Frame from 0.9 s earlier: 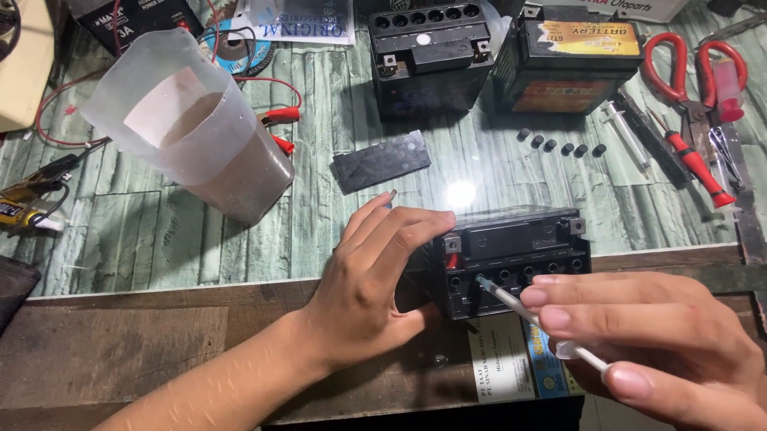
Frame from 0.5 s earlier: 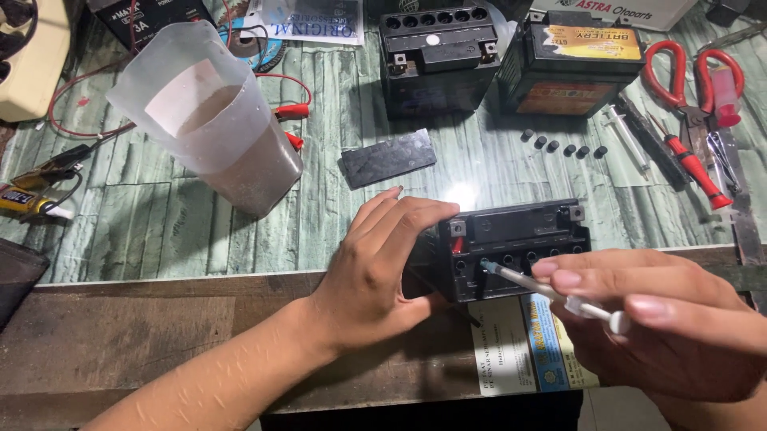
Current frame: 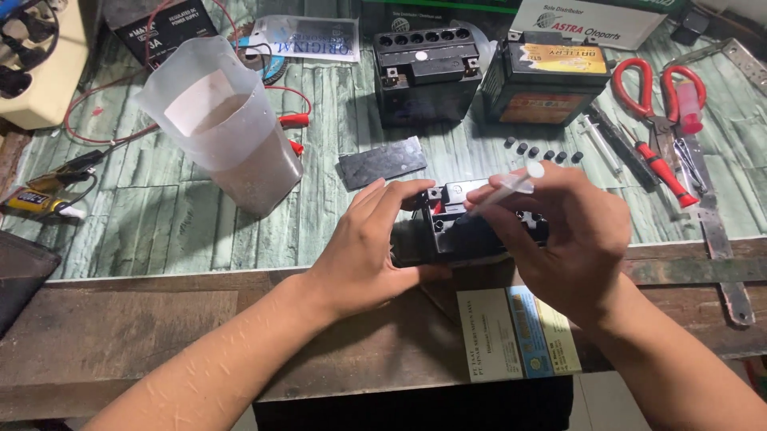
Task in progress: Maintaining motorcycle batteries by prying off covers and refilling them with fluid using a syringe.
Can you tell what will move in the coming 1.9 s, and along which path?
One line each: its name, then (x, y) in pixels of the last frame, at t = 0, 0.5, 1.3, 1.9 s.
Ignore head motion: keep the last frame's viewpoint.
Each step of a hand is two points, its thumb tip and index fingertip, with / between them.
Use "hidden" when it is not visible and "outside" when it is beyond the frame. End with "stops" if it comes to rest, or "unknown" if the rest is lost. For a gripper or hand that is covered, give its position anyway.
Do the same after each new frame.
small plastic syringe: (501, 193) (500, 183) (485, 212) (488, 214)
black motorcycle battery with red terminal and yellow label: (477, 224) (483, 243) stops
left hand: (450, 273)/(435, 187) (464, 155)/(463, 78) (504, 130)/(562, 145) (526, 109)/(587, 137)
right hand: (487, 205)/(511, 191) (479, 206)/(483, 201) stops

